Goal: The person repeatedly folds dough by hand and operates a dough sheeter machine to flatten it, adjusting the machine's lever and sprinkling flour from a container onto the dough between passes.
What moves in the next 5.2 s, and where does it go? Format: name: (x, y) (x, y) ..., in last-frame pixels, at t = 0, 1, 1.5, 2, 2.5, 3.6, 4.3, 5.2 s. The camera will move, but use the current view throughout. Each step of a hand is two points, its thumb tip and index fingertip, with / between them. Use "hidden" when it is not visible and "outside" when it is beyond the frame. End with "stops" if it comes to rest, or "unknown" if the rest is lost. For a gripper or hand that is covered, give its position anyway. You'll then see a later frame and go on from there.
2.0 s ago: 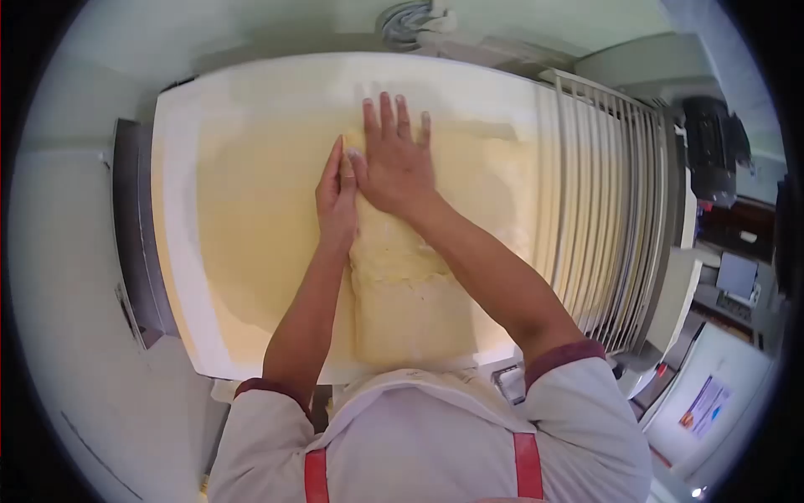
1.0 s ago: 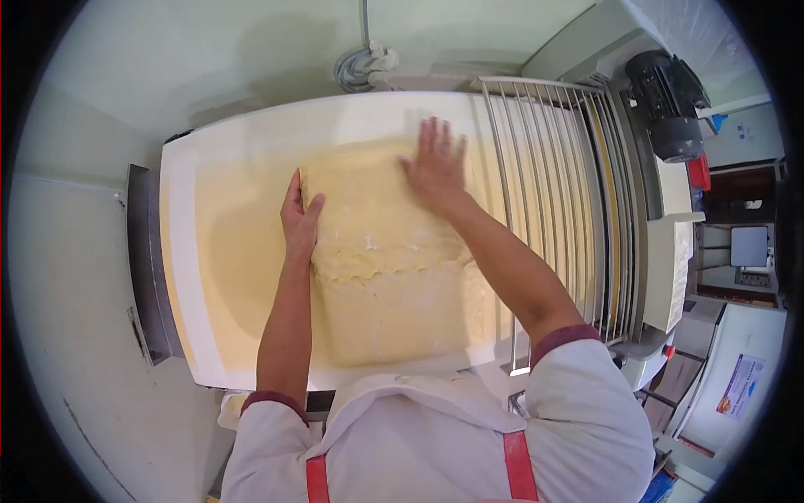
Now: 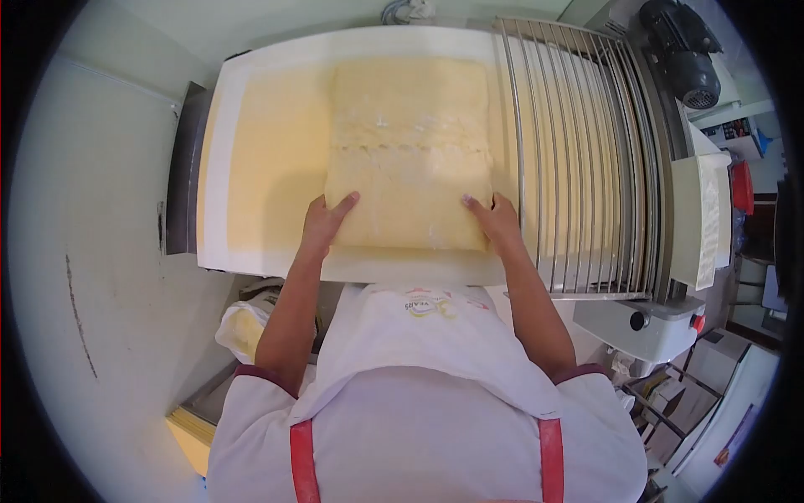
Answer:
yellow pastry dough: (408, 153) (386, 154) (381, 152) (378, 141) (394, 140) (416, 148) (409, 156) (416, 152)
left hand: (357, 197)/(349, 195) (354, 216)/(352, 204) (332, 218)/(342, 209) (355, 201)/(346, 165) (400, 139)/(394, 100) (484, 125)/(487, 94) (489, 185)/(488, 145) (408, 168)/(400, 125)

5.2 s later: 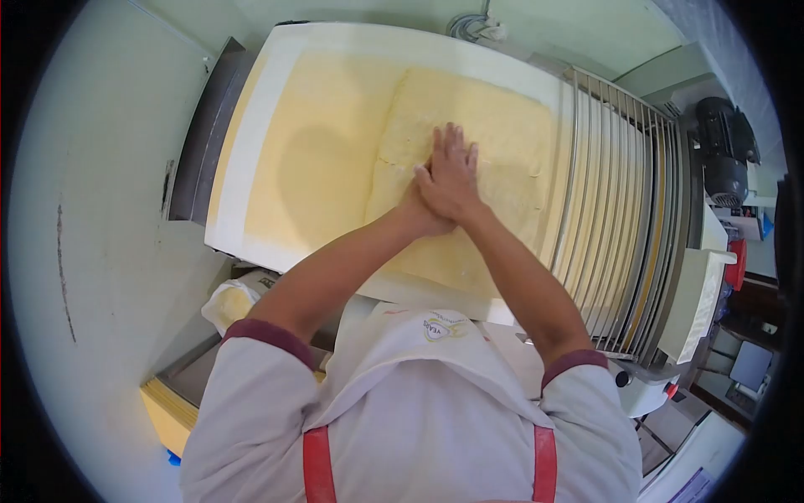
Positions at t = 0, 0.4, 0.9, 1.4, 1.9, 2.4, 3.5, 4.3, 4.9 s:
left hand: (464, 203)/(468, 158) (444, 212)/(441, 161) (531, 261)/(525, 223) (554, 307)/(539, 280) (588, 426)/(588, 417) (617, 413)/(615, 409) (616, 416)/(616, 409) (615, 414)/(611, 408) (614, 409)/(609, 407)
right hand: (421, 169)/(441, 130) (442, 207)/(464, 161) (708, 384)/(713, 374) (679, 367)/(671, 364) (678, 365)/(671, 358) (671, 370)/(668, 367) (621, 421)/(619, 413) (608, 397)/(611, 382) (651, 418)/(652, 420)

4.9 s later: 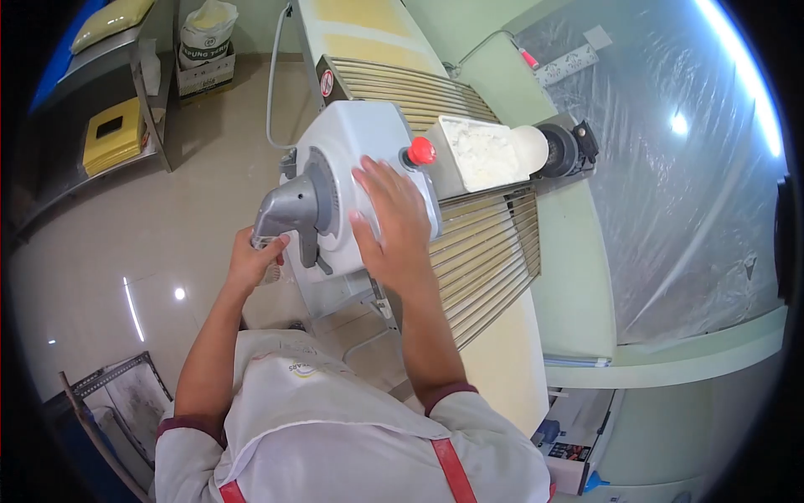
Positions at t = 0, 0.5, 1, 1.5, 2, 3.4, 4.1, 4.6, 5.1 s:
gray metal sheeter adjustment lever: (278, 215) (280, 213) (283, 215) (285, 212) (280, 207) (287, 211) (265, 200) (242, 187) (250, 189)
left hand: (286, 238)/(280, 243) (288, 235)/(279, 243) (286, 246)/(280, 251) (281, 241)/(278, 230) (290, 227)/(281, 227) (277, 231)/(267, 227) (281, 224)/(276, 218) (278, 215)/(270, 224) (279, 217)/(271, 215)
right hand: (356, 216)/(365, 170) (428, 241)/(436, 213) (445, 237)/(430, 223) (412, 234)/(427, 203) (380, 211)/(397, 171) (325, 97)/(347, 108) (494, 322)/(510, 311) (467, 339)/(485, 334) (463, 333)/(474, 316)

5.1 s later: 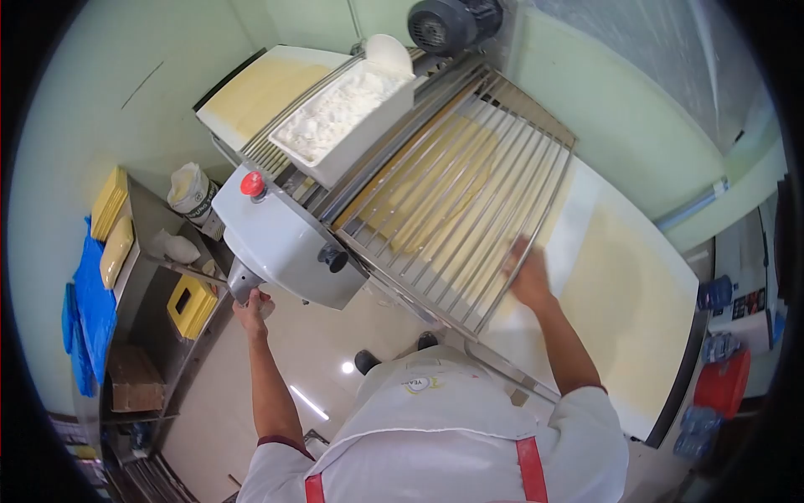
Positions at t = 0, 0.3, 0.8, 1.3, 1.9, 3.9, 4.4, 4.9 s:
gray metal sheeter adjustment lever: (244, 280) (246, 279) (259, 277) (263, 277) (264, 278) (253, 291) stops
left hand: (255, 288)/(255, 289) (256, 288)/(257, 290) (262, 295)/(261, 292) (262, 294)/(257, 293) (263, 293)/(256, 293) (222, 159)/(222, 159) (224, 158)/(224, 162) (220, 161)/(223, 166)
right hand: (506, 269)/(509, 243) (524, 254)/(535, 236) (341, 216)/(329, 221) (338, 216)/(327, 226) (306, 118)/(323, 114) (641, 370)/(650, 364) (648, 379)/(650, 370) (568, 260)/(591, 250)

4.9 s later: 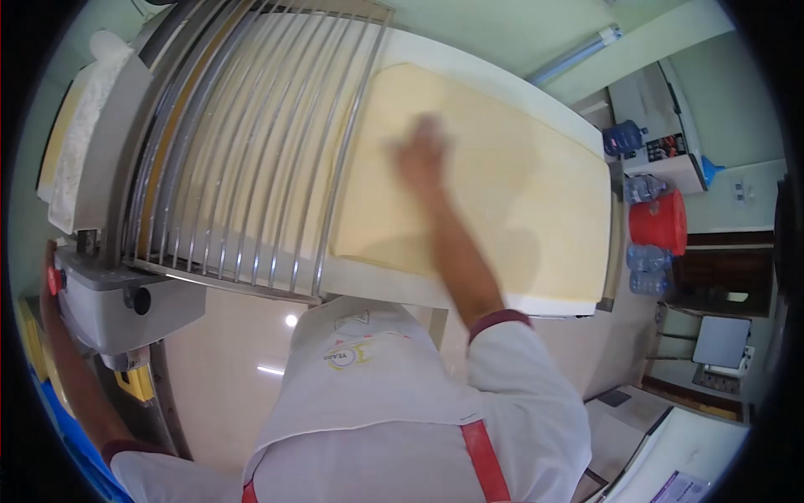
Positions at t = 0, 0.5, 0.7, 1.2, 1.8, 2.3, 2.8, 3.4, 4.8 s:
yellow pastry dough: (477, 182) (532, 203) (507, 206) (459, 200) (381, 194) (381, 194) (381, 194) (89, 146) (57, 139)
gray metal sheeter adjustment lever: (124, 361) (124, 361) (124, 361) (125, 334) (120, 343) (118, 347) (106, 350) (106, 350) hidden
left hand: (53, 245)/(59, 244) (60, 239)/(67, 238) (49, 268)/(52, 259) (141, 343)/(139, 341) (136, 346)/(132, 346) (137, 351)/(134, 346) (73, 287)/(73, 279) (76, 158)/(77, 140) (78, 64)/(86, 60)
right hand: (408, 154)/(437, 133) (485, 231)/(519, 229) (437, 246)/(471, 231) unknown

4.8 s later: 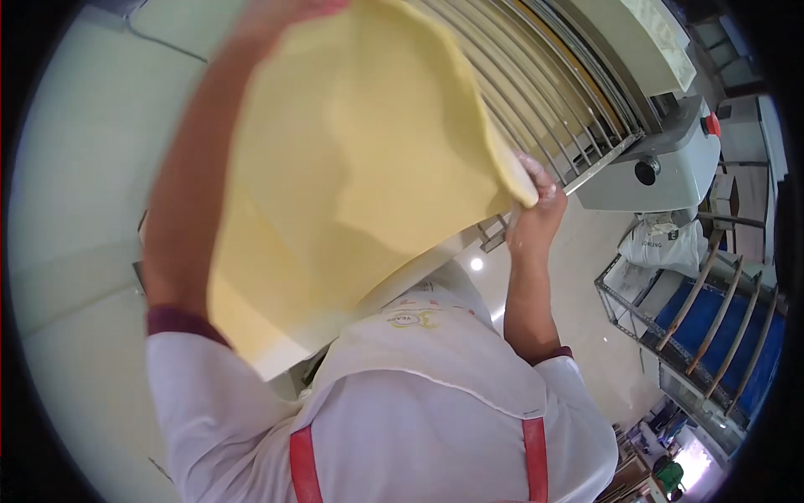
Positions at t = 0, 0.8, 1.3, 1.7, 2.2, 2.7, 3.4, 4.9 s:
yellow pastry dough: (358, 170) (349, 176) (257, 242) (259, 256) (250, 277) (252, 276) (241, 288) (248, 270)
left hand: outside (377, 104)/(341, 72) (234, 226)/(210, 209) (182, 248)/(168, 233) (189, 193)/(189, 193) (184, 191)/(183, 183) (163, 229)/(166, 227) (181, 198)/(180, 199)
right hand: (503, 176)/(508, 155) (697, 162)/(712, 152) (703, 131)/(715, 117) (420, 284)/(430, 251) (278, 343)/(298, 324) (266, 348)/(269, 341) (239, 376)/(242, 369) (263, 355)/(268, 346)

